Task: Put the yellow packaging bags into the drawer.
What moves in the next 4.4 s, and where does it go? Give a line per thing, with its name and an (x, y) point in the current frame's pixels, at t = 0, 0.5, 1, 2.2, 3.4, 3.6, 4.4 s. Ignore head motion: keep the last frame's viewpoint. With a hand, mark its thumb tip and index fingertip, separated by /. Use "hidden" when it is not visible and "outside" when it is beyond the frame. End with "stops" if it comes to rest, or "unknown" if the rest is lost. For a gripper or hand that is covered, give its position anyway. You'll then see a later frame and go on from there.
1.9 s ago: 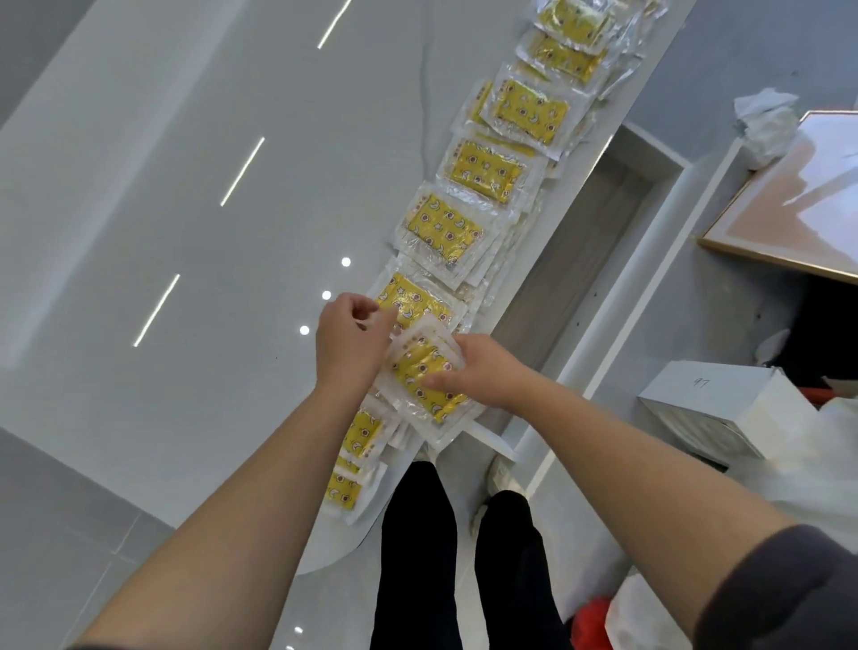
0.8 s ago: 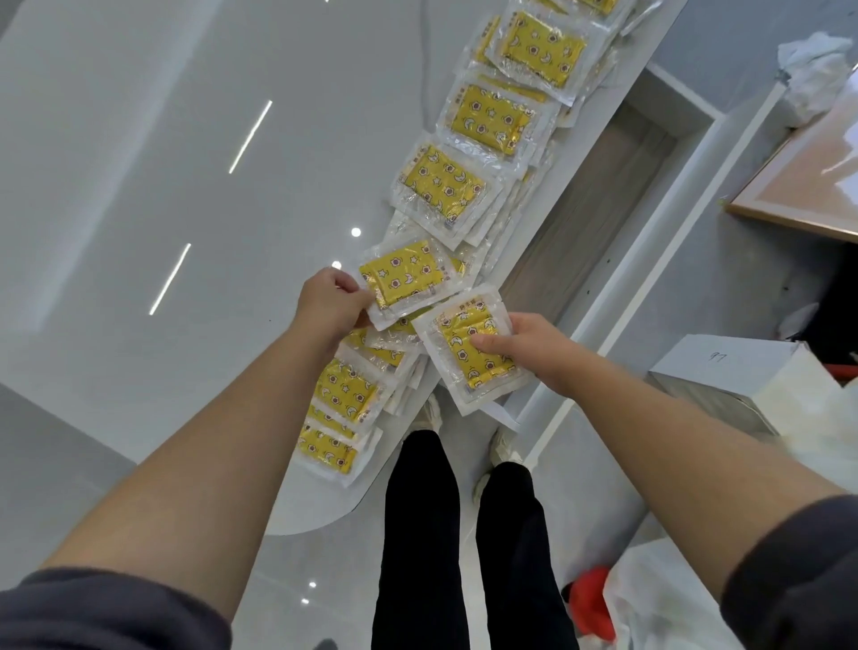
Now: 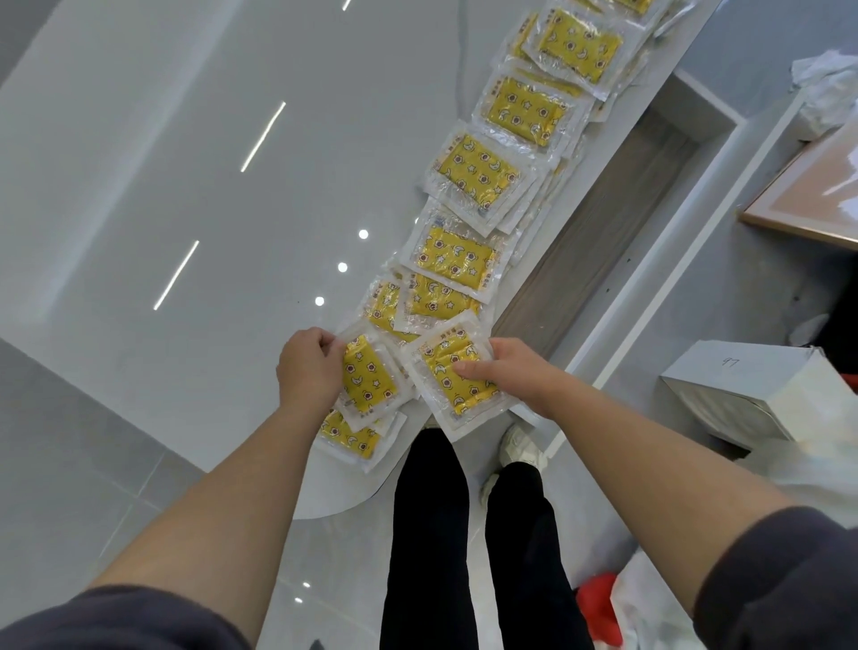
bunch of yellow packets: (457, 373) (525, 353) (608, 287) (539, 314) (576, 253) (573, 257) (581, 253)
bunch of yellow packets: (367, 375) (427, 370) (595, 337) (520, 340) (530, 332) stops
left hand: (337, 337)/(340, 348) (392, 335)/(395, 342) (543, 326)/(554, 333) (483, 341)/(488, 333) (492, 338)/(471, 331) (503, 337)/(492, 329) (511, 324)/(515, 337)
right hand: (452, 367)/(450, 359) (525, 349)/(523, 343) (615, 282)/(616, 284) (547, 294)/(545, 288) (623, 225)/(607, 227) (623, 231)/(610, 226) (589, 280)/(570, 276)

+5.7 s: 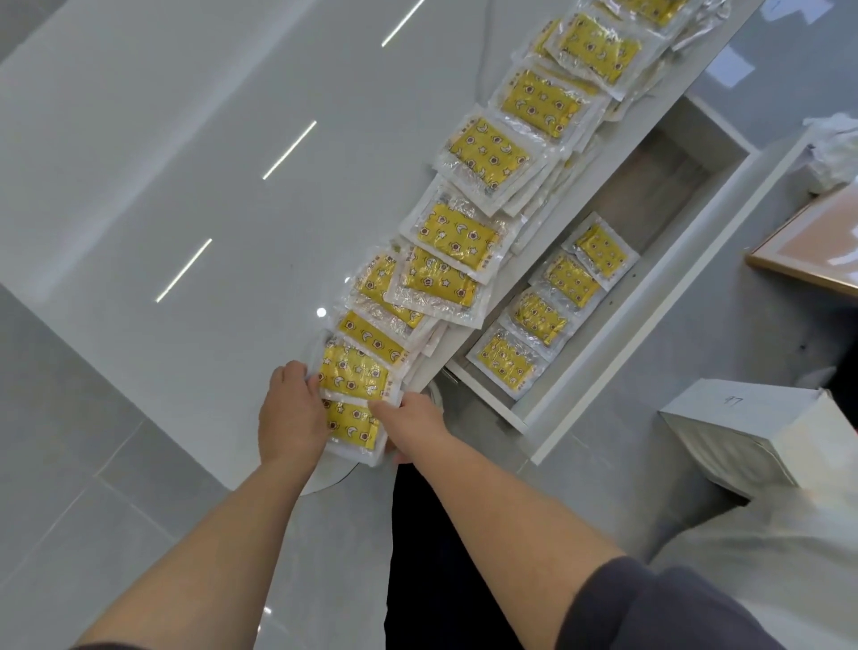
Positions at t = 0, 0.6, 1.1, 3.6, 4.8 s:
pair of yellow packets: (351, 395) (406, 435) (495, 411) (639, 193) (667, 166)
pair of yellow packets: (379, 318) (379, 318) (387, 316) (646, 233) (652, 195)
left hand: (307, 372)/(308, 387) (345, 401)/(345, 420) (349, 288)/(337, 290) (619, 204)/(625, 211) (640, 154)/(635, 160)
right hand: (371, 400)/(370, 405) (436, 441)/(430, 447) (526, 416)/(521, 422) (652, 187)/(654, 204) (663, 162)/(655, 148)

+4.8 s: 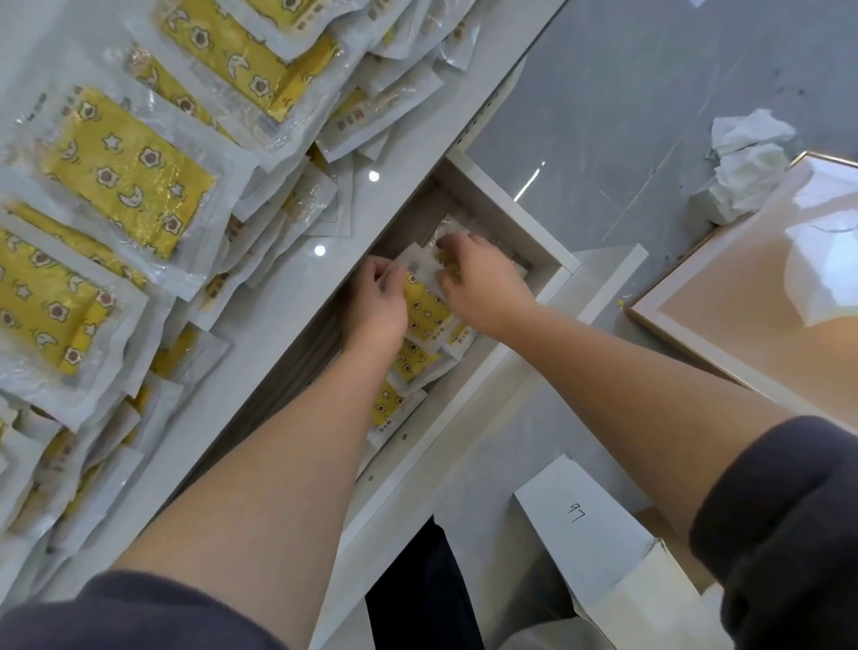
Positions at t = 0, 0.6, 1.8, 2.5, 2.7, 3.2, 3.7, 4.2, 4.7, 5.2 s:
pair of yellow packets: (449, 275) (447, 287) (445, 299) stops
pair of yellow packets: (420, 328) (405, 367) (379, 380) stops
left hand: (398, 264)/(398, 267) (361, 339)/(367, 339) outside outside outside outside outside outside outside outside
right hand: (440, 271)/(439, 238) (486, 274)/(481, 232) (57, 612)/(61, 594) outside outside outside outside outside outside outside

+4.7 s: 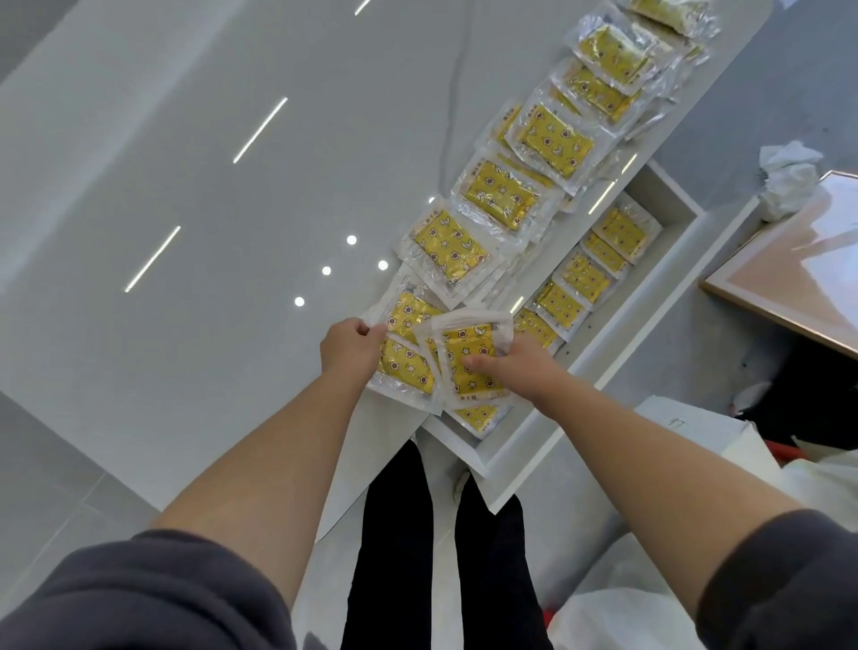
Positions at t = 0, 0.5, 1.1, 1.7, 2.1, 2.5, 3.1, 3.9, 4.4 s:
yellow packet in clear wrap: (413, 315) (413, 315) (410, 323) (406, 344) (529, 362) (612, 291) (602, 262) (600, 261) hidden
yellow packet in clear wrap: (405, 366) (383, 362) (401, 371) hidden hidden hidden hidden hidden hidden
bunch of yellow packets: (469, 359) (474, 355) (492, 349) (528, 353) (618, 322) (688, 243) (668, 205) (648, 222) (648, 222)
left hand: (382, 323)/(371, 344) (357, 327)/(359, 327) (384, 285)/(387, 291) (386, 308)/(388, 316) (519, 326)/(521, 332) (603, 283)/(607, 289) (579, 236)/(581, 242) (559, 270)/(551, 264) (602, 237)/(599, 236)
right hand: (456, 361)/(477, 364) (456, 356)/(479, 362) (481, 351)/(480, 344) (513, 354)/(512, 345) (598, 324)/(605, 327) (665, 248)/(668, 252) (646, 216)/(658, 218) (629, 231)/(632, 229) (638, 212)/(636, 219)

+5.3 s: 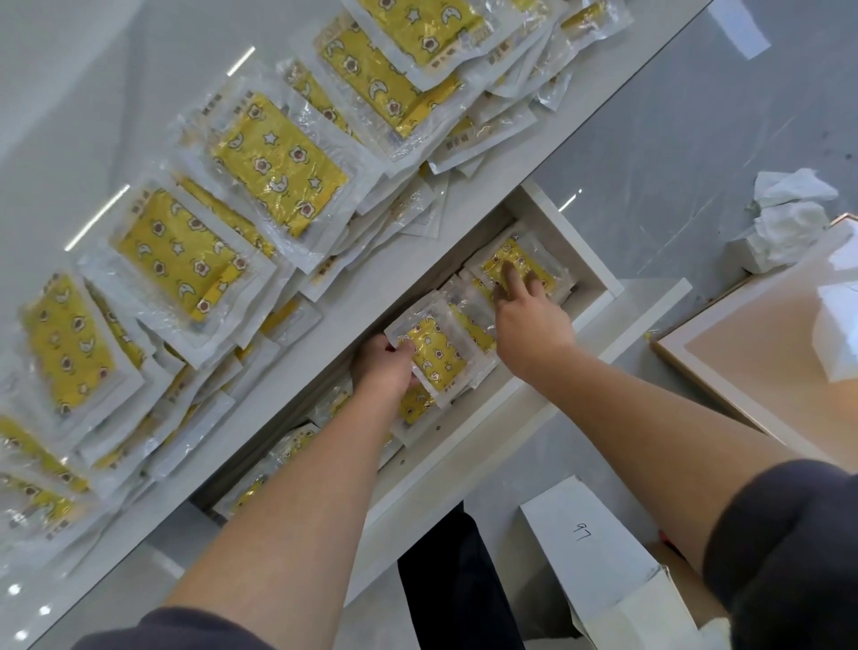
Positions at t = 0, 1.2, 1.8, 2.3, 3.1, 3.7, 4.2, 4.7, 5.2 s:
stack of yellow packets: (67, 342) (67, 342) (67, 342) (66, 351) (28, 338) (28, 299) (90, 278) (209, 450) (278, 501)
stack of yellow packets: (279, 163) (279, 163) (279, 163) (279, 163) (279, 163) (298, 150) (267, 174) (341, 294) (342, 438)
left hand: (406, 338)/(405, 340) (198, 507)/(211, 533) (82, 366)/(21, 276) (13, 349)/outside outside outside (37, 257)/(46, 263) (172, 437)/(180, 418) (267, 485)/(260, 492)
right hand: (510, 329)/(499, 280) (293, 443)/(293, 453) (108, 389)/(158, 407) (95, 383)/(101, 379) (203, 239)/(238, 198) (201, 264)/(225, 182) (241, 187)/(276, 171) (297, 317)/(352, 318) (328, 442)/(349, 436)

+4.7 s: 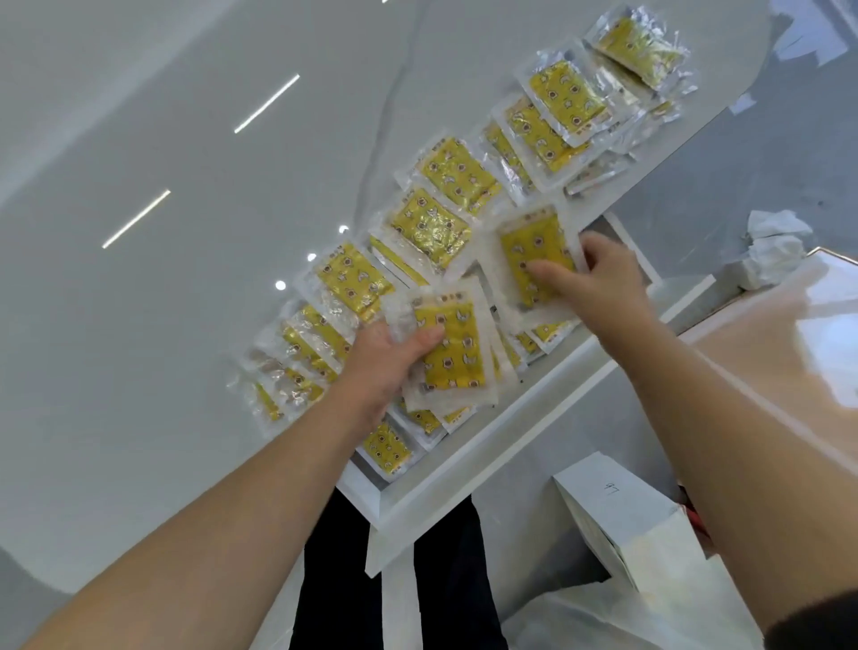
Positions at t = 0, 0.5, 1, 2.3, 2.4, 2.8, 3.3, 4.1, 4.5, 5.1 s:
stack of yellow packets: (450, 344) (404, 428) (387, 441) (411, 431) stops
stack of yellow packets: (536, 257) (468, 375) (435, 399) (497, 350) stops
bunch of yellow packets: (354, 279) (354, 279) (354, 279) (354, 279) (354, 279) (354, 279) (354, 279) (343, 326) (341, 327) (334, 325)
left hand: (440, 331)/(437, 324) (401, 413)/(388, 422) (376, 436)/(351, 428) (403, 443)/(393, 446) (406, 446)/(405, 450) (305, 367)/(309, 364) (305, 275)/(296, 272) (306, 307)/(288, 291) (302, 305)/(293, 311) (279, 299)/(310, 303)
right hand: (525, 265)/(549, 269) (461, 376)/(474, 373) (434, 405)/(446, 400) (508, 365)/(512, 347) (480, 374)/(479, 371) (388, 336)/(383, 324) (364, 310)/(373, 274) (353, 325)/(363, 304) (343, 335)/(362, 285) (327, 320)/(341, 305)

